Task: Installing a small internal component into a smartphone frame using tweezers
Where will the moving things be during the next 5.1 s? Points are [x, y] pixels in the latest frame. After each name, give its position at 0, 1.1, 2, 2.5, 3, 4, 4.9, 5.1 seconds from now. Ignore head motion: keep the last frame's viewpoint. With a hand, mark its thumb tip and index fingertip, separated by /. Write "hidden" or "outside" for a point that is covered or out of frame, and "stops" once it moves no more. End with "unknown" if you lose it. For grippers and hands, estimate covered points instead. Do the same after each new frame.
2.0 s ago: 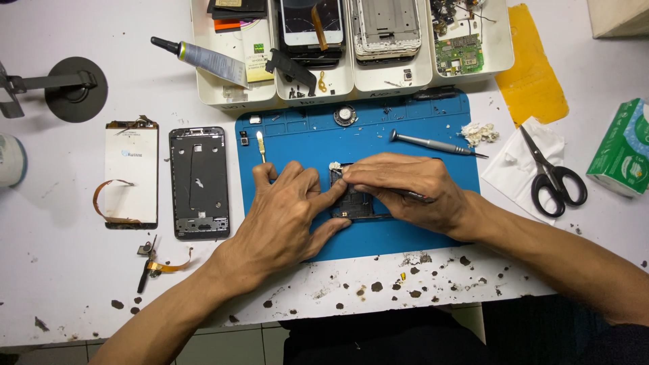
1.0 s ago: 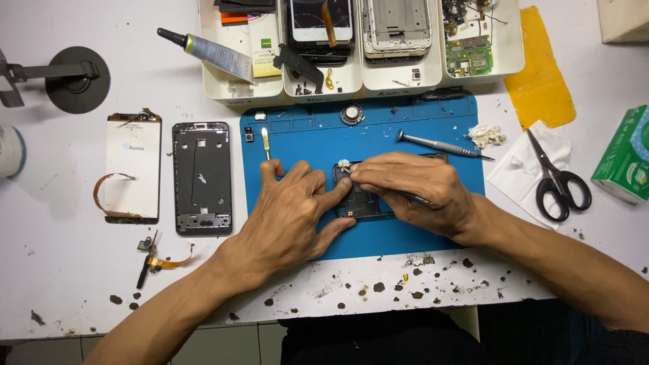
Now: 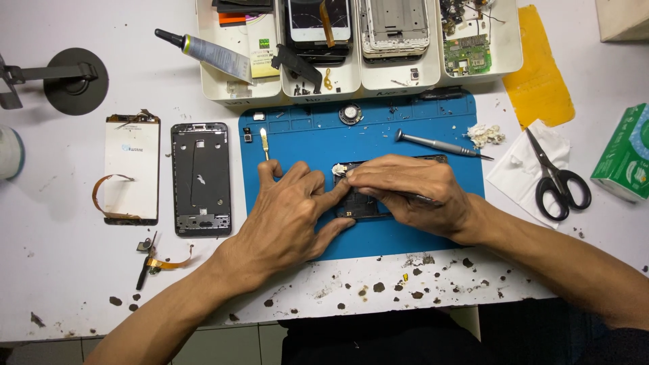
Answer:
black tweezers: [406, 194] [405, 192] [411, 202] [410, 199] [403, 189] [408, 184] [426, 172] [421, 181]
small white tissue wad: [339, 169] [339, 165] [344, 163] [345, 164] [340, 163] [349, 166] [365, 166] [360, 166]
right hand: [361, 185]/[349, 185] [361, 179]/[348, 182] [364, 182]/[353, 182] [365, 180]/[354, 180] [362, 176]/[351, 174] [373, 174]/[361, 176] [391, 166]/[381, 167] [383, 172]/[371, 175]

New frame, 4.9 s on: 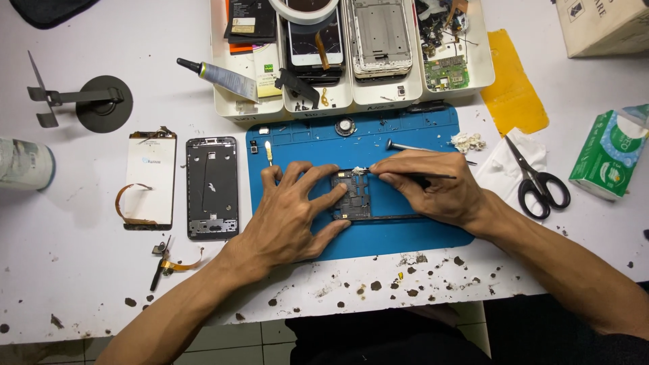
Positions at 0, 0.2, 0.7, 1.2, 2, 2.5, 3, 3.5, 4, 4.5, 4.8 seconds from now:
black tweezers: [412, 174] [407, 183] [412, 176] [408, 178] [404, 179] [410, 174] [411, 174] [414, 174] [417, 177] [407, 187] [408, 197]
right hand: [381, 170]/[372, 171] [374, 176]/[364, 178] [385, 172]/[375, 174] [382, 176]/[369, 176] [379, 178]/[366, 179] [380, 171]/[369, 173] [381, 175]/[370, 171] [388, 172]/[378, 173] [391, 171]/[380, 173] [390, 182]/[368, 182] [392, 187]/[371, 187]

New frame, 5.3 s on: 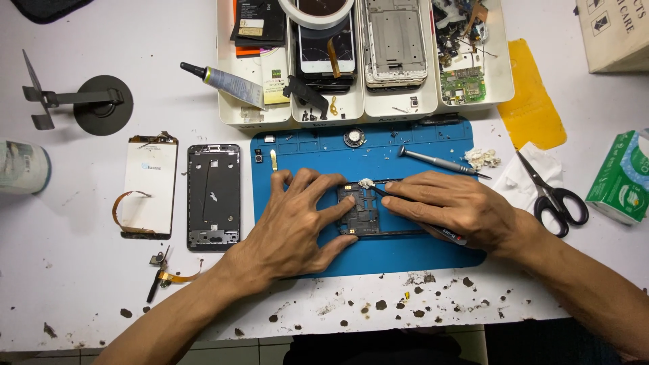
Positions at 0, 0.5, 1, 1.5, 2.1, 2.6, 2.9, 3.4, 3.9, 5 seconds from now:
black tweezers: [420, 220] [421, 220] [420, 218] [425, 214] [421, 209] [438, 199] [421, 200] [428, 199] [423, 208] [429, 206]
right hand: [406, 209]/[383, 203] [410, 210]/[386, 205] [405, 209]/[381, 203] [415, 207]/[390, 202] [400, 199]/[381, 200] [415, 192]/[400, 195] [396, 194]/[381, 194] [401, 192]/[389, 192] [393, 205]/[382, 205] [405, 196]/[392, 198]

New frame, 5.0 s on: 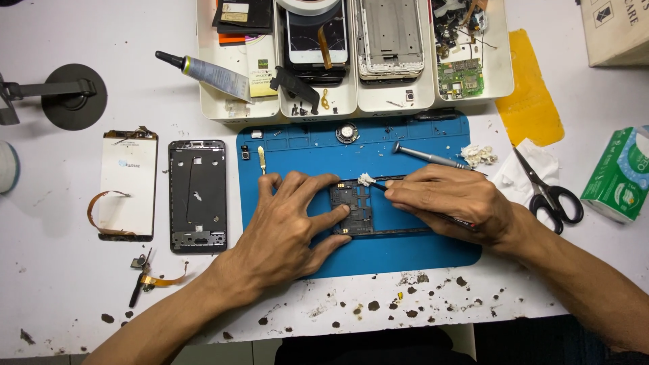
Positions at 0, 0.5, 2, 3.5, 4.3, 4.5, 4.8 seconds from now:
black tweezers: [424, 208] [443, 201] [444, 195] [430, 206] stops
small white tissue wad: [365, 179] [374, 193] [367, 193] [364, 197] [359, 191] stops
left hand: [346, 233]/[348, 210] [347, 237]/[349, 208] [348, 241]/[364, 197] [350, 237]/[360, 197] stops
right hand: [400, 196]/[385, 199] [410, 197]/[400, 201] [416, 200]/[408, 184] [399, 212]/[386, 188] [399, 204]/[397, 184] [398, 207]/[397, 179] [398, 207]/[399, 173]

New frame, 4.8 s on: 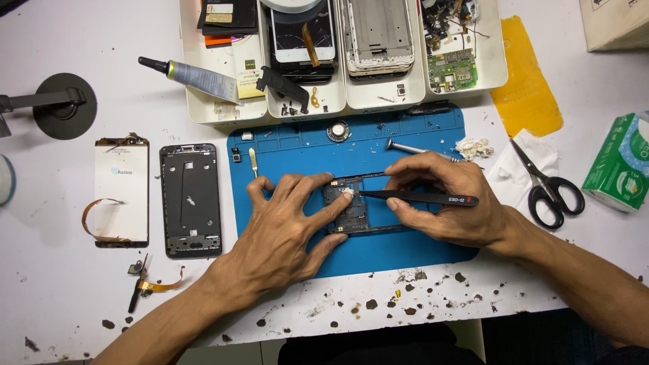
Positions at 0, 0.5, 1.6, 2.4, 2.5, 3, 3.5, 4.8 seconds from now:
black tweezers: [420, 198] [416, 200] [418, 203] [417, 199] [420, 194] [420, 189] [412, 195] [457, 183]
small white tissue wad: [348, 191] [346, 192] [354, 177] [350, 178] [357, 179] [354, 177] [346, 179] [369, 170]
left hand: [343, 237]/[349, 195] [341, 236]/[347, 198] [341, 235]/[346, 203] [342, 236]/[348, 201] [342, 237]/[348, 201] [343, 237]/[349, 201] [342, 237]/[348, 201] [346, 244]/[350, 208]
right hand: [390, 204]/[390, 170] [386, 210]/[373, 190] [385, 201]/[374, 186] [385, 198]/[374, 185] [390, 195]/[379, 183] [386, 191]/[377, 177] [378, 197]/[367, 181] [426, 185]/[409, 172]

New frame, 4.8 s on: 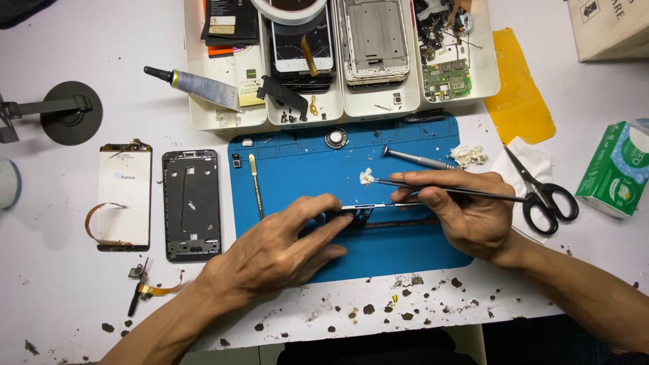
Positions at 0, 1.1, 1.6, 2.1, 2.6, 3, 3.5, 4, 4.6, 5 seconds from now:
black tweezers: [451, 190] [460, 230] [482, 200] [468, 211] [459, 223] [460, 220] [462, 216] [458, 211] [457, 184] [431, 192]
small white tissue wad: [366, 176] [360, 215] [377, 202] [370, 209] [361, 215] [362, 215] [366, 216] [362, 203] [372, 194] [363, 192]
left hand: [344, 249]/[347, 214] [327, 210]/[346, 205] [328, 209]/[347, 205] [329, 209]/[348, 206] [330, 209]/[349, 207] [330, 209]/[349, 206] [330, 210]/[349, 202] [331, 210]/[350, 204] [331, 209]/[328, 188] [342, 251]/[339, 214]
right hand: [421, 191]/[405, 179] [412, 230]/[392, 220] [436, 205]/[422, 197] [426, 217]/[411, 208] [418, 227]/[399, 218] [417, 225]/[399, 217] [417, 219]/[403, 214] [414, 214]/[401, 207] [415, 190]/[405, 187] [398, 198]/[390, 188]

